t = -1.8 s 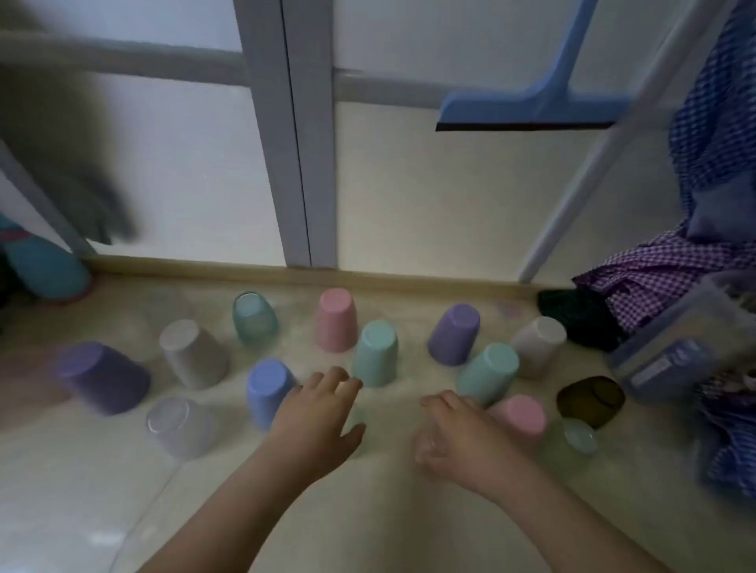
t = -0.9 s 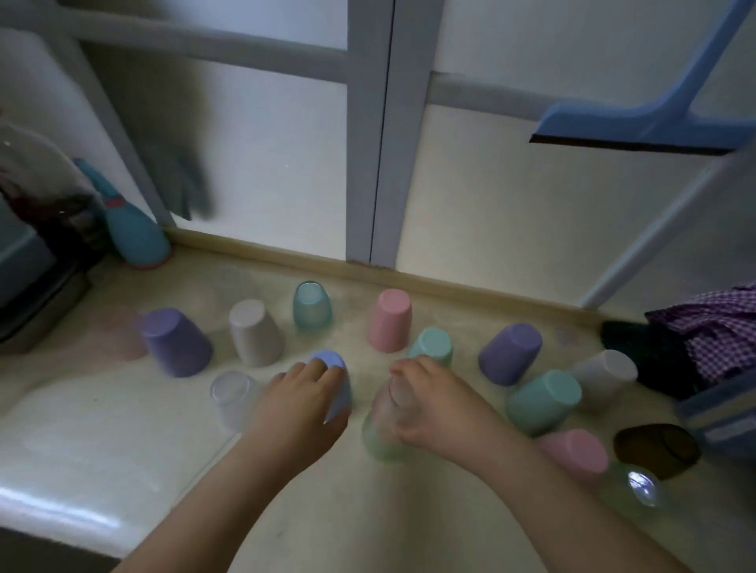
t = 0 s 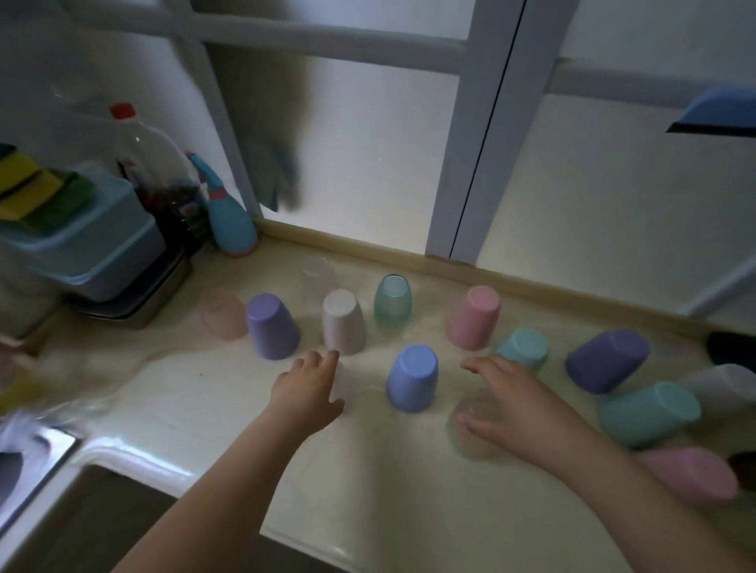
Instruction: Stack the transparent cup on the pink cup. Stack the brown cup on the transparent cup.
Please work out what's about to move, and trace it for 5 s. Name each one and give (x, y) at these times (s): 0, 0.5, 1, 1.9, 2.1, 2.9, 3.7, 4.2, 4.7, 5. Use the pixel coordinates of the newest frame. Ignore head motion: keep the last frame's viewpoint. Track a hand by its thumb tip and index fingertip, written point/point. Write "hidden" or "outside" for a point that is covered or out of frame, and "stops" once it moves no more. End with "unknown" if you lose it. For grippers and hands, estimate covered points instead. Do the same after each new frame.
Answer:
clear frosted cup: (338, 380) (444, 357) (509, 419) (494, 433) stops
translucent green cup: outside outside outside outside outside (485, 394) (483, 404) stops
translucent brown cup: (743, 470) (743, 470) (743, 470) (743, 470) (743, 470) (743, 470) outside outside (604, 312) (442, 286)
left hand: (342, 399)/(332, 352) (461, 375)/(457, 302) (529, 429)/(530, 363) (658, 472)/(644, 420) (653, 431)/(637, 382) (415, 381)/(403, 347) outside/(750, 419) (680, 421)/(662, 383) (520, 346)/(498, 311) (339, 318)/(330, 291)
right hand: (455, 411)/(454, 356) (532, 420)/(537, 369) (649, 486)/(644, 433) outside outside (498, 413)/(482, 344) outside outside (626, 335)/(632, 265) (428, 303)/(433, 243)

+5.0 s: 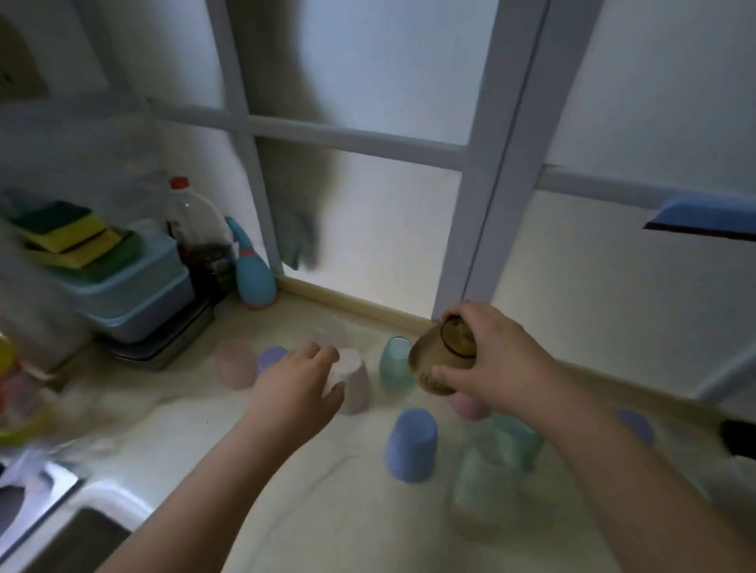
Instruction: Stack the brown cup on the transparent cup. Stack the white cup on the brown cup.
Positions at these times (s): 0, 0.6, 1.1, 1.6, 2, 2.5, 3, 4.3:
translucent brown cup: (443, 354) (395, 348) (415, 347) (553, 398) (491, 429) (509, 448) (503, 472) (503, 472)
clear frosted cup: (330, 336) (324, 337) (325, 311) (404, 353) (410, 382) (467, 383) (541, 436) (525, 440)
translucent pink cup: (236, 363) (236, 363) (236, 363) (236, 363) (236, 363) (236, 363) (236, 363) (251, 368)
left hand: (345, 378)/(339, 352) (328, 330)/(328, 304) (330, 317)/(326, 286) (415, 376)/(413, 320) (429, 404)/(413, 345) (503, 407)/(480, 335) (581, 457)/(555, 380) (242, 361)/(243, 335)
right hand: (427, 371)/(434, 315) (365, 354)/(375, 310) (384, 349)/(398, 297) (528, 414)/(546, 327) (473, 458)/(481, 387) (498, 477)/(519, 389) (603, 520)/(605, 486) (308, 404)/(318, 375)

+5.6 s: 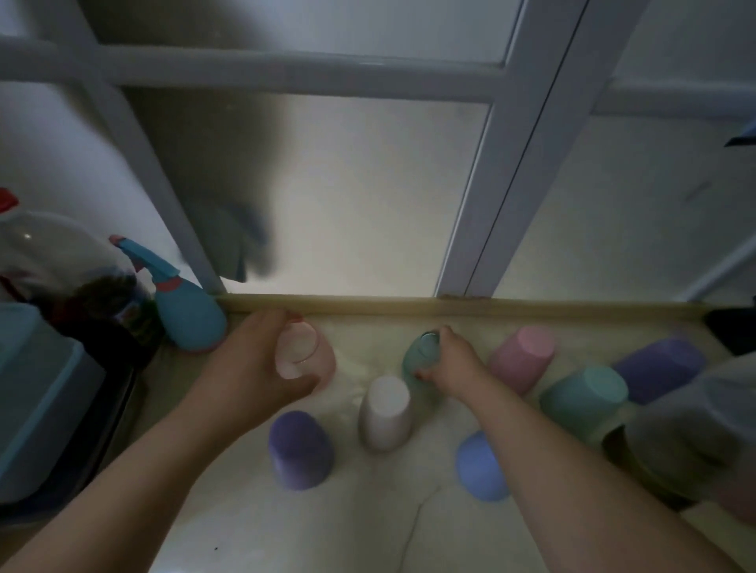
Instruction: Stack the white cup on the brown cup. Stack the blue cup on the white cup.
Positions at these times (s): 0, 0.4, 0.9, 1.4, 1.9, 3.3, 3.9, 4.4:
translucent teal cup: (423, 360) (453, 317) outside (707, 409) (695, 442) stops
translucent pink cup: (305, 356) (349, 313) (627, 352) (656, 402) outside outside stops
left hand: (323, 374)/(307, 314) (370, 342)/(345, 262) (693, 399)/(672, 266) (738, 452)/(706, 320) outside outside outside outside
right hand: (413, 376)/(432, 342) (444, 339)/(469, 282) outside outside/(751, 356) outside outside outside outside

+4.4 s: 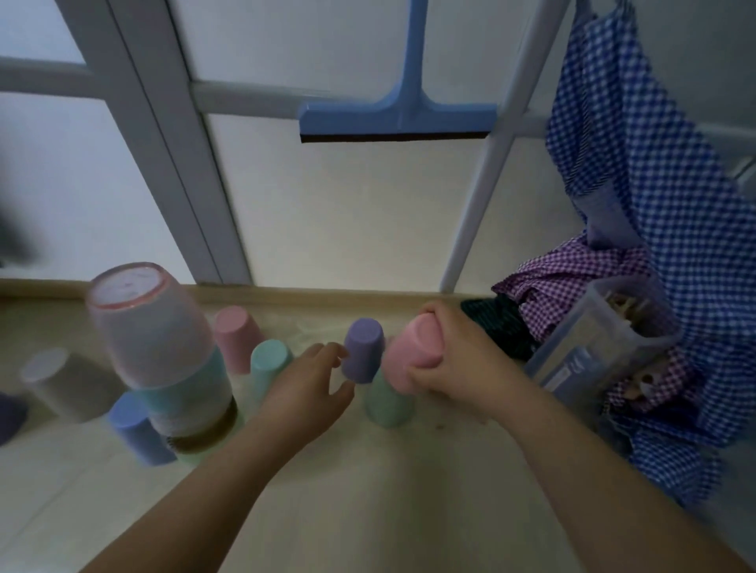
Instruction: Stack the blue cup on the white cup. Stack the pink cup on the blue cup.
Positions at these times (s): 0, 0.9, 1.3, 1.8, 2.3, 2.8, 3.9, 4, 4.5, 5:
opaque pink cup: (413, 352) (396, 377) (393, 399) stops
purple cup: (363, 350) (369, 346) (364, 312) (410, 359) (398, 373) stops
white cup: (447, 352) (447, 352) (447, 352) (447, 352) (449, 360) (453, 333) (409, 345) stops
left hand: (354, 375)/(352, 345) (380, 354)/(360, 311) (378, 316)/(356, 278) (431, 366)/(418, 321) (408, 312)/(395, 288) (365, 326)/(356, 304) (323, 388)/(312, 357) (307, 409)/(298, 380) (167, 469)/(158, 447) (93, 443)/(84, 418)
right hand: (407, 371)/(416, 316) (390, 390)/(399, 331) (422, 372)/(432, 324) (464, 382)/(468, 347) (462, 370)/(473, 326) (444, 347)/(454, 310) (317, 349)/(318, 305) (301, 368)/(303, 326) (267, 386)/(276, 336) (250, 389)/(266, 343)

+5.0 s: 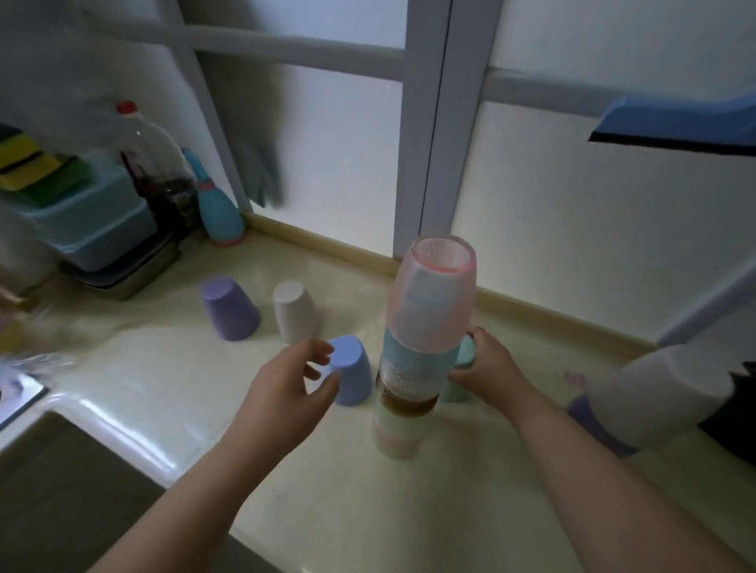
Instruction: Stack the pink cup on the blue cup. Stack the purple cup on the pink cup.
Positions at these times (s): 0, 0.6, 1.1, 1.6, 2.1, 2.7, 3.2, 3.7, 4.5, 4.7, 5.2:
mint green cup: (461, 364) (502, 390) outside (691, 375) (664, 402) stops
blue cup: (348, 369) (348, 369) (348, 369) (348, 369) (348, 369) (345, 370) (319, 318) (645, 163) (727, 348) (698, 371) (698, 371)
left hand: (338, 375)/(335, 352) (368, 402)/(374, 377) (596, 439)/(594, 398) (577, 454)/(580, 419) (391, 397)/(393, 370) (346, 376)/(352, 328) (325, 325)/(320, 269) outside outside outside (253, 223)/(255, 195)
right hand: (439, 375)/(456, 336) (486, 397)/(519, 340) outside (691, 389)/(724, 324) (524, 393)/(532, 371) (446, 416)/(442, 397) (472, 410)/(470, 396) (699, 350)/(715, 331) outside outside (262, 302)/(255, 281)

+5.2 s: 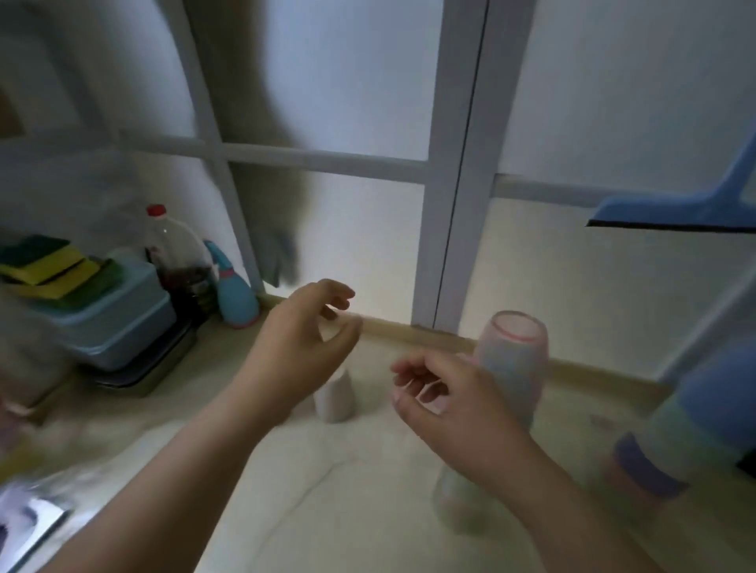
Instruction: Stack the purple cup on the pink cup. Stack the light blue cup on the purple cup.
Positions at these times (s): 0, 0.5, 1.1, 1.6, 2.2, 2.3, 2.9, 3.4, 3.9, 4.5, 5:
white cup: (335, 396) (335, 396) (327, 381) (323, 374) (472, 259) (581, 241) outside outside (753, 381) stops
purple cup: (267, 394) (267, 394) (266, 392) (271, 387) (365, 215) (431, 189) (731, 312) (746, 276) outside outside outside
left hand: (361, 319)/(357, 295) (254, 364)/(252, 334) (259, 391)/(249, 350) (270, 394)/(261, 354) (377, 213)/(350, 146) (468, 183)/(434, 105) outside outside outside outside (464, 274)/(456, 256)
right hand: (387, 391)/(384, 374) (318, 396)/(333, 364) (306, 389)/(332, 359) (298, 386)/(323, 345) (440, 258)/(493, 171) (563, 236)/(617, 138) outside outside outside outside (517, 362)/(517, 336)

